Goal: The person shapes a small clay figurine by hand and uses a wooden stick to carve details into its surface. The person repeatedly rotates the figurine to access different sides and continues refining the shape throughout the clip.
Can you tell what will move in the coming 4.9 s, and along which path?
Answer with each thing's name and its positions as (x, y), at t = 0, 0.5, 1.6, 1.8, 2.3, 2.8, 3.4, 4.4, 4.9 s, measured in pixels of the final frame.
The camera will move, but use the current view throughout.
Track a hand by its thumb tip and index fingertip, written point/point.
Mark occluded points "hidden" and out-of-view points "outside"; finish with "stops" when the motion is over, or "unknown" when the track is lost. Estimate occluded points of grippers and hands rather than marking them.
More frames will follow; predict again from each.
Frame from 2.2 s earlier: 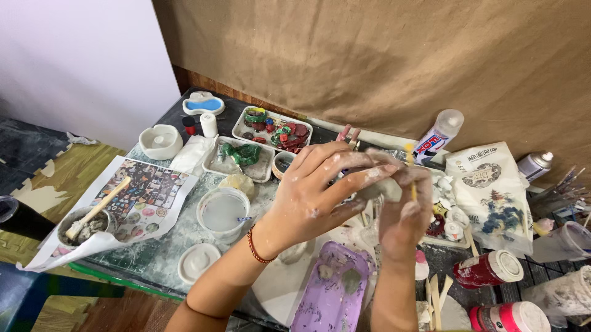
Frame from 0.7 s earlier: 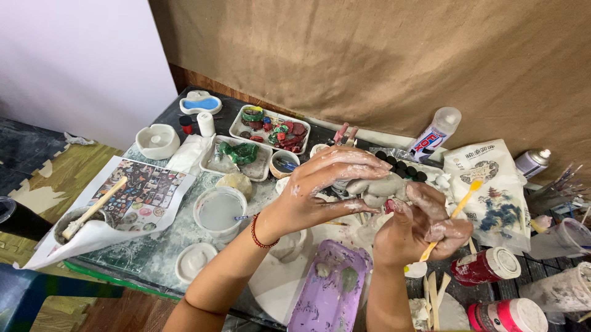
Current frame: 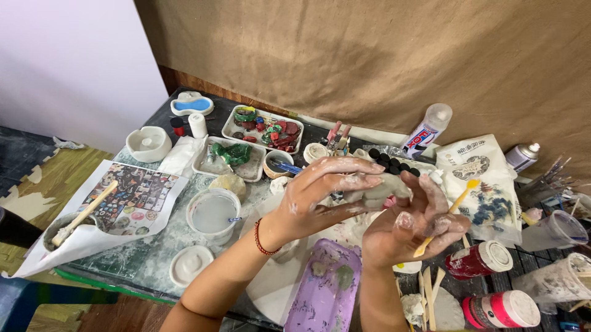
small gray clay figurine: (381, 189) (394, 199) (392, 203) (393, 200) (378, 189) (373, 189) (375, 206) (383, 211) (374, 193)
yellow sculpting stick: (447, 218) (426, 204) (422, 212) (420, 214) (445, 206) (452, 187) (445, 190) (471, 242) (507, 238)
left hand: (367, 211)/(374, 179) (381, 219)/(381, 201) (376, 216)/(375, 204) (373, 217)/(375, 205) (373, 211)/(367, 178) (360, 219)/(374, 158) (359, 235)/(383, 188) (377, 239)/(378, 184) (372, 219)/(369, 166)
right hand: (409, 212)/(441, 210) (419, 203)/(415, 186) (402, 208)/(411, 194) (392, 210)/(407, 200) (430, 200)/(437, 205) (415, 214)/(441, 201) (398, 230)/(433, 204) (401, 215)/(432, 203) (506, 287)/(506, 231)

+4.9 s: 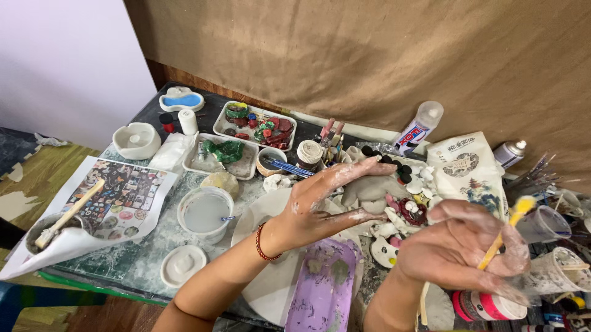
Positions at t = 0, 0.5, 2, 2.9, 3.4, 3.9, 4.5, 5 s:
small gray clay figurine: (371, 191) (367, 187) (351, 174) (343, 175) (349, 179) (336, 171) (321, 181) (323, 180)
yellow sculpting stick: (501, 235) (427, 239) (427, 220) (415, 216) (413, 206) (417, 207) (392, 227) hidden
left hand: (369, 217)/(366, 164) (376, 223)/(371, 144) (339, 193)/(353, 128) (333, 196)/(345, 121) (346, 211)/(340, 123) (337, 197)/(328, 114) (323, 209)/(337, 139) (324, 206)/(337, 138)
right hand: (501, 284)/(500, 228) (429, 238)/(463, 242) (423, 227)/(459, 224) (414, 221)/(443, 218) (418, 209)/(435, 203) (413, 206)/(446, 201) (441, 197)/(423, 202) (354, 196)/(367, 193)

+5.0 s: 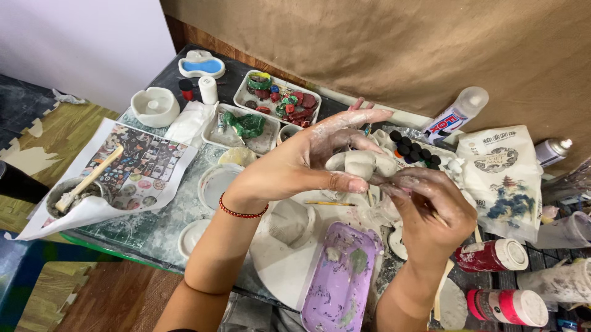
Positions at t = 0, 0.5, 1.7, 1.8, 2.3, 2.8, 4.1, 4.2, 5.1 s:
small gray clay figurine: (360, 164) (360, 153) (362, 150) (364, 149) (393, 173) (409, 179) (419, 201) stops
yellow sculpting stick: hidden hidden hidden hidden hidden (488, 183) (474, 263) (472, 264) (473, 254)
left hand: (358, 193)/(381, 118) (359, 180)/(370, 108) (373, 176)/(375, 102) (374, 175)/(374, 97) (390, 211)/(413, 115) (415, 222)/(415, 123) (424, 250)/(430, 146) (424, 248)/(430, 146) (426, 247)/(433, 151)
right hand: (387, 184)/(403, 182) (403, 178)/(404, 169) (354, 166)/(350, 162) (355, 167)/(349, 161) (350, 167)/(346, 158) (481, 185)/(483, 158) (466, 248)/(489, 252) (464, 246)/(490, 253) (462, 241)/(484, 240)

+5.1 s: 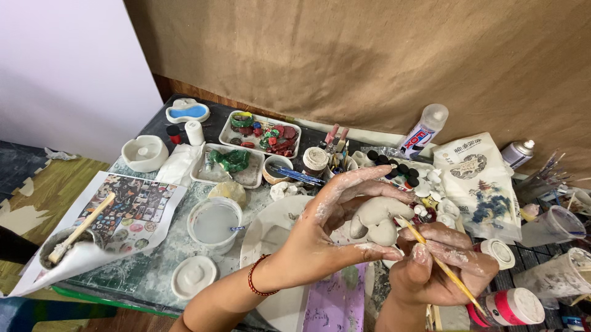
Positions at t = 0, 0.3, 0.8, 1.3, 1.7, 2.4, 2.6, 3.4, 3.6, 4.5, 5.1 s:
small gray clay figurine: (380, 218) (381, 217) (378, 216) (379, 216) (376, 215) (377, 218) (377, 216) (377, 214) (377, 214) (371, 214) (361, 208)
yellow sculpting stick: (440, 264) (440, 263) (433, 258) (433, 256) (447, 251) (436, 263) (433, 259) (429, 257) (428, 257) (433, 239) (460, 264)
left hand: (392, 262)/(384, 176) (390, 259)/(383, 177) (390, 259)/(382, 178) (391, 260)/(383, 180) (388, 261)/(380, 175) (387, 259)/(380, 177) (388, 257)/(381, 180) (388, 254)/(380, 188) (388, 254)/(379, 188) (379, 256)/(376, 182) (365, 242)/(364, 176)
right hand: (427, 252)/(450, 249) (427, 251)/(451, 248) (415, 247)/(442, 247) (416, 252)/(438, 241) (438, 245)/(452, 241) (424, 258)/(446, 251) (422, 249)/(458, 241) (420, 246)/(445, 245) (417, 245)/(440, 244) (420, 232)/(432, 229) (453, 251)/(469, 241)

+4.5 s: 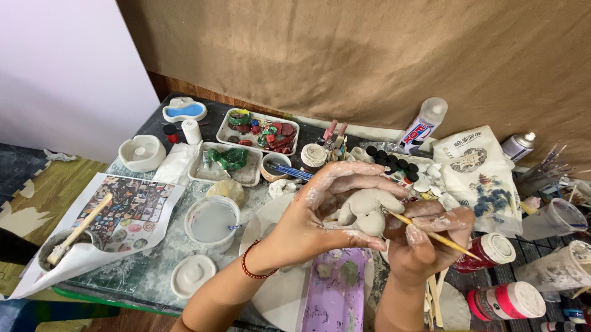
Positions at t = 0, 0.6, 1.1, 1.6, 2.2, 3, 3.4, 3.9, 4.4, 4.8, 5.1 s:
small gray clay figurine: (369, 209) (359, 203) hidden hidden (395, 211) (338, 183) (329, 185) (335, 186) (343, 197) (356, 203) (362, 206)
yellow sculpting stick: (432, 234) (459, 258) (410, 253) (421, 256) (428, 253) (407, 230) (343, 216) hidden hidden hidden (462, 232)
left hand: (377, 251)/(374, 177) (363, 237)/(361, 171) (378, 233)/(395, 213) (375, 229)/(397, 212) (379, 235)/(411, 224) (339, 212)/(345, 154) (326, 212)/(337, 156) (324, 212)/(339, 159) (350, 234)/(363, 158) (362, 244)/(370, 169) (371, 250)/(376, 163)
right hand: (419, 228)/(432, 224) (452, 246)/(469, 235) (394, 231)/(391, 206) (391, 228)/(390, 211) (404, 232)/(400, 215) (381, 199)/(371, 191) (329, 212)/(344, 207) (334, 207)/(345, 200) (343, 198)/(337, 190) (452, 209)/(424, 196) (470, 255)/(462, 224)

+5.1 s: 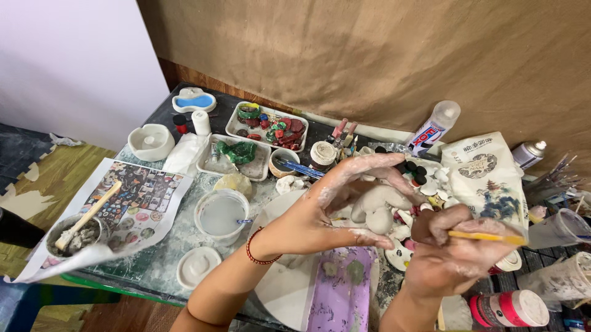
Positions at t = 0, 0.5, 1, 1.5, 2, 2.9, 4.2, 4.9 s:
small gray clay figurine: (380, 206) (382, 211) (382, 215) (385, 219) (382, 217) (385, 216) (382, 204) (376, 189)
yellow sculpting stick: (476, 236) (429, 238) (418, 231) (421, 232) (432, 234) (421, 232) (416, 217) (405, 210)
left hand: (386, 250)/(397, 163) (384, 261)/(402, 192) (381, 263)/(395, 199) (382, 268)/(399, 205) (383, 264)/(397, 204) (386, 260)/(398, 202) (385, 243)/(394, 189) (370, 215)/(393, 172)
right hand: (483, 259)/(475, 228) (428, 241)/(440, 243) (425, 238)/(443, 232) (424, 232)/(442, 230) (430, 246)/(443, 235) (426, 237)/(445, 242) (423, 218)/(434, 219) (419, 221)/(428, 220)

